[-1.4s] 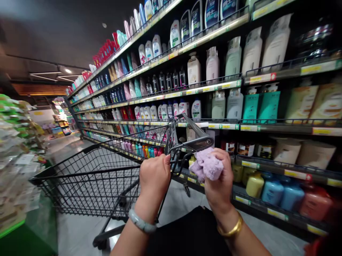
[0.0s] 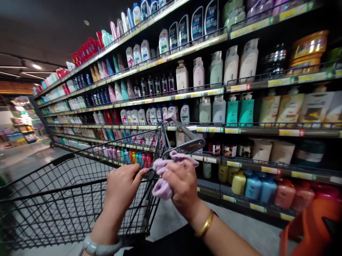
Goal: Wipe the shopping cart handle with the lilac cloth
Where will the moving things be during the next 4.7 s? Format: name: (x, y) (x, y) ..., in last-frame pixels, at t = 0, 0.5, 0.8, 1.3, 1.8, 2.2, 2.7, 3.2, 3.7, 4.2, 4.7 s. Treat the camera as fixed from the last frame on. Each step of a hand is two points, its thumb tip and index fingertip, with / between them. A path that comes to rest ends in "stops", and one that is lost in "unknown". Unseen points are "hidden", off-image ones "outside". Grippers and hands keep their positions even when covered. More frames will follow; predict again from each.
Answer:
black wire shopping cart: (88, 188) (101, 185) (101, 185) (102, 187) (97, 192) (97, 196) (93, 198) (80, 205) (75, 201) (97, 186) (107, 184)
lilac cloth: (168, 173) (166, 186) (167, 186) (172, 187) (172, 181) (190, 168) (181, 178) (169, 165) (158, 156) (149, 166) (150, 164)
left hand: (146, 168)/(138, 179) (149, 167)/(139, 179) (152, 166)/(141, 178) (158, 165)/(148, 177) (158, 167)/(151, 176) (163, 168)/(153, 179) (147, 174)/(141, 185) (139, 167)/(133, 176) (135, 162)/(129, 171) (133, 161)/(128, 167) (133, 159)/(131, 160)
right hand: (168, 174)/(163, 174) (162, 190)/(155, 190) (166, 189)/(160, 190) (170, 191)/(164, 190) (171, 183)/(166, 182) (186, 170)/(184, 171) (178, 175)/(174, 178) (165, 162)/(164, 163) (155, 158)/(155, 158) (147, 169)/(144, 169) (148, 169)/(145, 168)

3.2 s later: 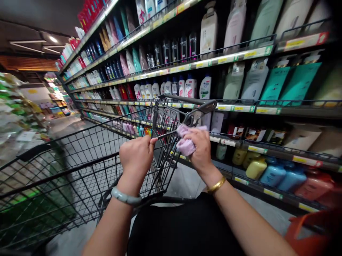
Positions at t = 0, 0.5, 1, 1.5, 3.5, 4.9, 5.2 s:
black wire shopping cart: (102, 167) (97, 163) (115, 152) (124, 151) hidden (121, 148) (125, 149)
lilac cloth: (188, 140) (174, 131) (164, 140) (165, 139) (150, 164) (151, 151) (149, 146)
left hand: (154, 139)/(148, 148) (151, 134)/(144, 143) (148, 133)/(144, 139) (148, 132)/(146, 132) unknown
right hand: (183, 137)/(181, 137) (171, 132)/(171, 132) (162, 143)/(159, 142) (163, 142)/(159, 142) (151, 165)/(146, 164) (154, 153)/(151, 146) (149, 150)/(149, 145)

